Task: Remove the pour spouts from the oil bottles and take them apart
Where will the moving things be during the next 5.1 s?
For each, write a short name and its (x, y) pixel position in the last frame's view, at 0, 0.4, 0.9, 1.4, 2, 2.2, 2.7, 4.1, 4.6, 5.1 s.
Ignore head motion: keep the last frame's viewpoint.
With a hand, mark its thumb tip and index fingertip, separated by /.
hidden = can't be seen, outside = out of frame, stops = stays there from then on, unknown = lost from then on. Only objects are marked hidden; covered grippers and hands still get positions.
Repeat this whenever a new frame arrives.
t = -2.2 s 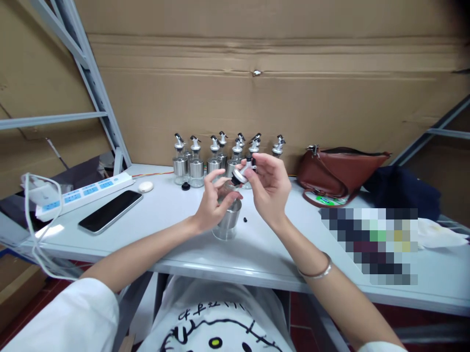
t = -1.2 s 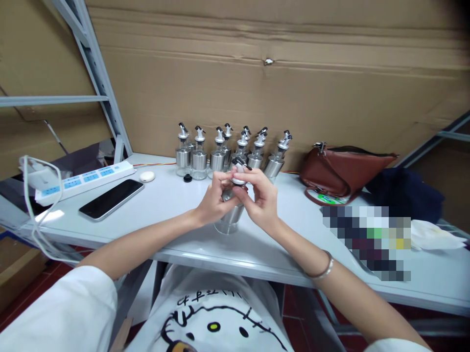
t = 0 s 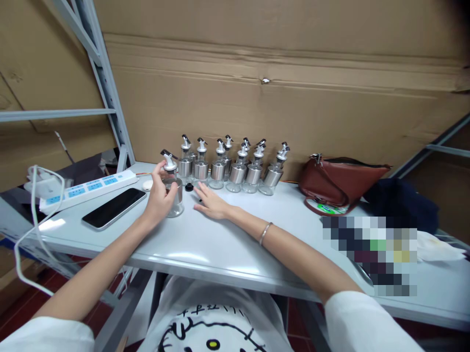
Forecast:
glass oil bottle with steel sleeve: (173, 194) (178, 197) (184, 191) (202, 175) (206, 170) stops
silver pour spout: (170, 163) (174, 165) (181, 160) (202, 150) (208, 144) (204, 146) stops
black rubber stopper: (189, 187) hidden hidden hidden (258, 206) (261, 205) hidden hidden hidden (299, 196)
tiny black spout cap: (201, 201) hidden hidden hidden hidden hidden (295, 229) hidden hidden hidden
left hand: (175, 183)/(165, 163) (180, 186)/(169, 163) (187, 182)/(175, 159) (208, 174)/(198, 151) (212, 168)/(204, 151) (210, 170)/(202, 154) (209, 171)/(201, 156) (225, 187)/(236, 175) stops
right hand: (192, 207)/(194, 188) (185, 195)/(185, 192) (189, 190)/(189, 188) (238, 205)/(240, 205) (252, 207)/(258, 206) (257, 207)/(262, 205) (292, 198)/(293, 197) (255, 170)/(284, 154) (284, 182)/(282, 181) (299, 198)/(294, 196)

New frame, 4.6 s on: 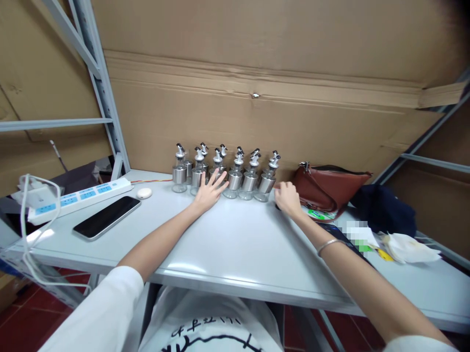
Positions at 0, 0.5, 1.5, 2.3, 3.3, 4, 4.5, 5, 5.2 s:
tiny black spout cap: hidden hidden hidden (292, 228) (303, 213) hidden hidden hidden hidden
glass oil bottle with steel sleeve: (266, 184) (266, 184) (266, 184) (266, 184) (266, 184) (268, 193) (228, 220) (227, 221) (227, 225)
silver pour spout: (274, 161) (274, 161) (274, 161) (274, 161) (274, 161) (278, 170) (235, 189) stops
left hand: (218, 194)/(230, 183) (218, 194)/(229, 185) (217, 194)/(225, 186) (216, 194)/(225, 187) (214, 195)/(225, 187) (221, 205)/(229, 194) (238, 240)/(240, 223) (235, 231)/(235, 216) (231, 241)/(237, 227)
right hand: (276, 188)/(274, 188) (291, 204)/(286, 202) (290, 201)/(287, 202) (298, 232)/(291, 230) (310, 216)/(303, 214) (265, 196)/(276, 186) (234, 202)/(233, 187) (210, 190)/(222, 196) (214, 195)/(225, 200)

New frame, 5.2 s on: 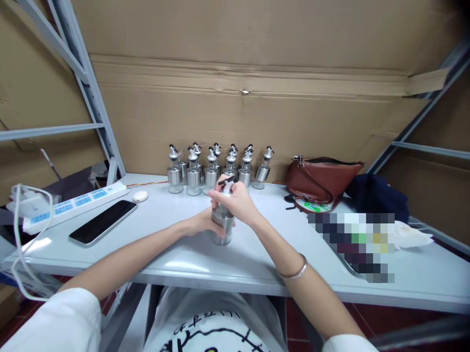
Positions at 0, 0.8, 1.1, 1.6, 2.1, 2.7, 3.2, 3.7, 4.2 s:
glass oil bottle with steel sleeve: (222, 223) (216, 232) (218, 230) (220, 233) (219, 229) (228, 215) (259, 191) (259, 181) (259, 181)
silver pour spout: (226, 187) (221, 195) (222, 193) (221, 191) (226, 190) (240, 186) (269, 168) (246, 181) (212, 202)
black spout lever: (228, 180) (225, 184) (226, 183) (224, 181) (229, 182) (246, 184) (271, 162) (240, 180) (210, 197)
left hand: (227, 238)/(232, 223) (212, 252)/(230, 240) (216, 249)/(229, 239) (220, 251)/(233, 240) (218, 243)/(229, 232) (237, 226)/(231, 196) (236, 234)/(239, 213) (232, 218)/(228, 196) (223, 201)/(224, 199)
right hand: (206, 194)/(218, 197) (221, 199)/(210, 196) (221, 200)/(213, 199) (227, 191)/(218, 201) (222, 198)/(221, 194) (230, 189)/(233, 179) (261, 170)/(269, 168) (240, 180)/(243, 183) (215, 207)/(208, 209)

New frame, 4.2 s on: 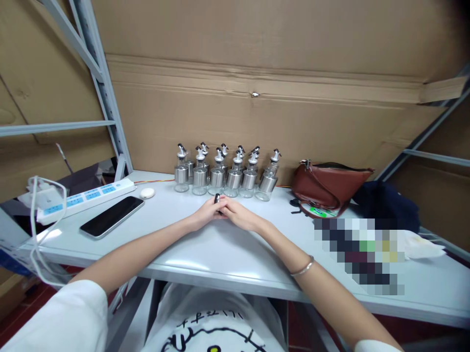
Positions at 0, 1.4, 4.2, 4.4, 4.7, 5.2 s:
silver pour spout: (219, 202) (223, 211) (227, 224) (228, 225) (226, 225) (220, 214)
black spout lever: (217, 198) (225, 201) (240, 209) stops
tiny black spout cap: hidden hidden (237, 220) (237, 220) (237, 215) (237, 207)
left hand: (230, 201)/(230, 200) (239, 219)/(223, 225) (230, 228)/(222, 233) (230, 229)/(222, 233) (236, 232)/(218, 234) (215, 217)/(215, 221)
right hand: (221, 207)/(214, 209) (221, 213)/(224, 201) unknown

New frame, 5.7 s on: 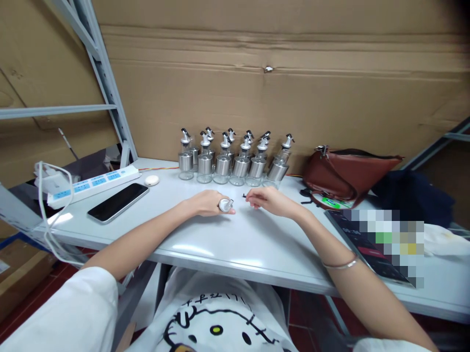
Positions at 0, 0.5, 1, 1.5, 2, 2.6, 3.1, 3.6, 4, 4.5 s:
silver pour spout: (225, 205) (227, 206) (227, 204) (227, 198) (229, 191) (239, 189) (237, 188) (239, 187) (239, 190) (240, 193)
left hand: (236, 213)/(222, 212) (222, 208)/(222, 213) (225, 208)/(218, 213) (219, 200)/(217, 205) (225, 187)/(224, 190) (225, 191)/(228, 187) (229, 187)/(231, 187) (230, 190)/(231, 186) (231, 193)/(234, 189) (233, 191)/(230, 191)
right hand: (249, 199)/(248, 204) (256, 208)/(253, 210) (232, 211)/(235, 203) (227, 201)/(236, 202) (230, 188)/(237, 206) (242, 187)/(247, 201) (245, 188)/(246, 196) (245, 190)/(242, 194) (243, 193)/(242, 195) (239, 194)/(239, 202)

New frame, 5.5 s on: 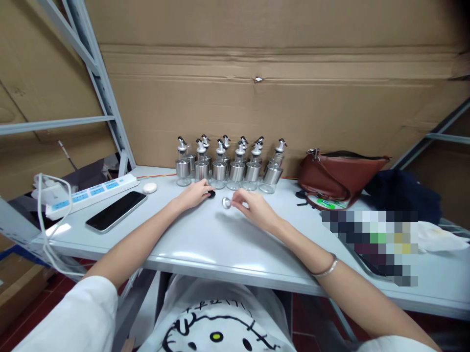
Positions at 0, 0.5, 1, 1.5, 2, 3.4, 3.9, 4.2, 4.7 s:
silver pour spout: (227, 202) (207, 209) (196, 208) stops
glass oil bottle with steel sleeve: (252, 173) (252, 173) (251, 173) (258, 174) (225, 214) (222, 245) (232, 235) (233, 235) (249, 196)
silver pour spout: (256, 150) (256, 150) (257, 149) (275, 144) (233, 178) (225, 205) (239, 189) (281, 186) (286, 159)
left hand: (209, 193)/(215, 191) (210, 193)/(213, 192) (224, 199)/(225, 197) (210, 213)/(214, 209) (224, 191)/(235, 185) (217, 261)/(233, 248) (226, 254)/(245, 238) (224, 259)/(245, 239) (226, 252)/(257, 235)
right hand: (231, 203)/(231, 202) (221, 230)/(211, 223) (254, 152)/(260, 147) (270, 147)/(272, 142) (228, 183)/(228, 179) (212, 208)/(221, 209) (242, 164)/(238, 184) (263, 187)/(250, 186) (264, 163)/(268, 164)

